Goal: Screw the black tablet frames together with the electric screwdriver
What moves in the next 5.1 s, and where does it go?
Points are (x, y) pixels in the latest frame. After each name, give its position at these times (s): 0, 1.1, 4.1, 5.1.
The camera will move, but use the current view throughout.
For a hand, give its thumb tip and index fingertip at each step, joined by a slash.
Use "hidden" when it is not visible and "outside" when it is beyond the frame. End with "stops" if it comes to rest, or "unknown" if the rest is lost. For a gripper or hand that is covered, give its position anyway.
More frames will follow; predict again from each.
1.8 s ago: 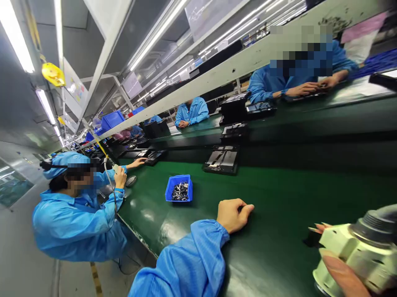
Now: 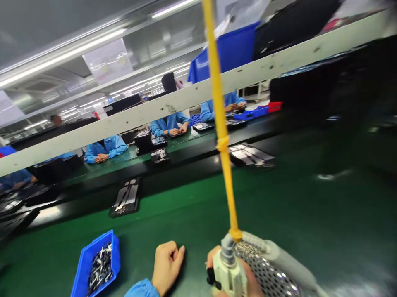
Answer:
cream electric screwdriver: hidden (220, 269) (291, 245) (293, 240)

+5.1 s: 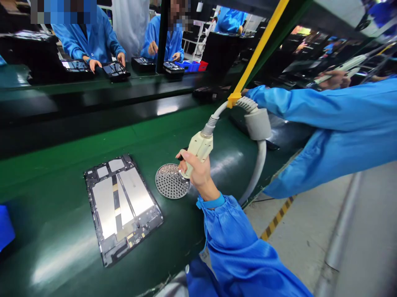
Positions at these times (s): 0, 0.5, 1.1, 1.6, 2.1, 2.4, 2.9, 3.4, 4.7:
cream electric screwdriver: (197, 153) (203, 162) (121, 229) (134, 229) (197, 173) (218, 154) (209, 155) (213, 158) (71, 150)
small thin metal part: hidden (34, 210) (86, 207) (145, 199) (148, 200) (145, 202) (142, 201) (98, 171) (100, 174)
right hand: (180, 151)/(181, 162) (179, 164)/(173, 168) (101, 245)/(109, 238) (118, 238)/(113, 236) unknown

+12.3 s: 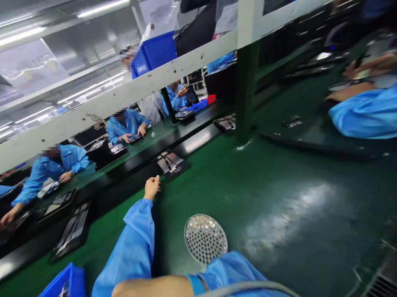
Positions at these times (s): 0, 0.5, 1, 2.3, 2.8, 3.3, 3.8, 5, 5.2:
cream electric screwdriver: hidden hidden (147, 281) (217, 206) (216, 207) (211, 211) outside (215, 222) (211, 224)
black tablet frame: (171, 163) (153, 189) (125, 231) (162, 294) stops
small thin metal part: hidden hidden hidden hidden hidden hidden (86, 270) (168, 266) (169, 265)

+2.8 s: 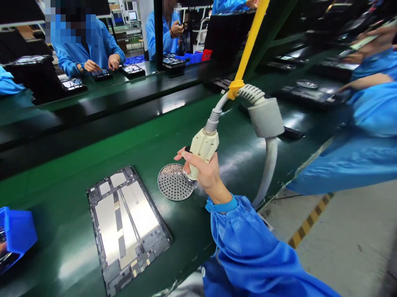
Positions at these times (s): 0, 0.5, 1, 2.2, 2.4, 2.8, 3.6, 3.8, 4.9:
cream electric screwdriver: (202, 153) (210, 149) (122, 256) (210, 161) (203, 165) (202, 163) (203, 161) (194, 167) (84, 154)
small thin metal part: hidden hidden (27, 215) (138, 203) (139, 202) (139, 203) (105, 182) (92, 178) hidden
right hand: (182, 153)/(181, 158) (182, 156)/(180, 155) (91, 290)/(86, 270) (187, 164)/(182, 164) (181, 167)/(175, 165) (177, 167)/(173, 165) (181, 165)/(174, 162) (177, 165)/(170, 160) (39, 176)/(53, 174)

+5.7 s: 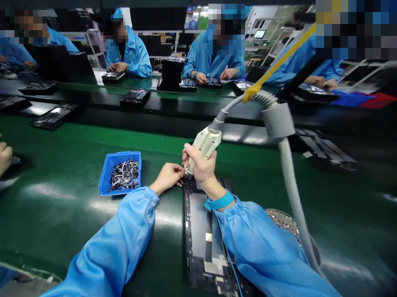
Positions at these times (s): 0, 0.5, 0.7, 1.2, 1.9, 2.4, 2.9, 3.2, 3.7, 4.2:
cream electric screwdriver: (202, 148) (385, 167) hidden outside outside outside (322, 222) stops
black tablet frame: (210, 238) (210, 238) (210, 227) (177, 130) (160, 128) stops
round perforated metal screw tray: (290, 233) (290, 233) (290, 233) (290, 233) (258, 254) (227, 229) (205, 233) (199, 244) (195, 240) (195, 237)
left hand: (183, 174)/(185, 176) (181, 169)/(182, 170) (224, 267)/(225, 230) (186, 149)/(190, 141) (249, 262)/(264, 220) (232, 256)/(228, 204) (178, 184)/(180, 176) (161, 182)/(171, 179) (167, 183)/(175, 182) (168, 183)/(175, 182)
right hand: (185, 144)/(186, 156) (284, 147)/(255, 144) outside/(392, 200) (366, 186)/(347, 181) (356, 188)/(337, 184) (363, 204)/(390, 220) (195, 246)/(196, 207) (192, 244)/(194, 212) (188, 285)/(190, 234) (193, 292)/(189, 241)

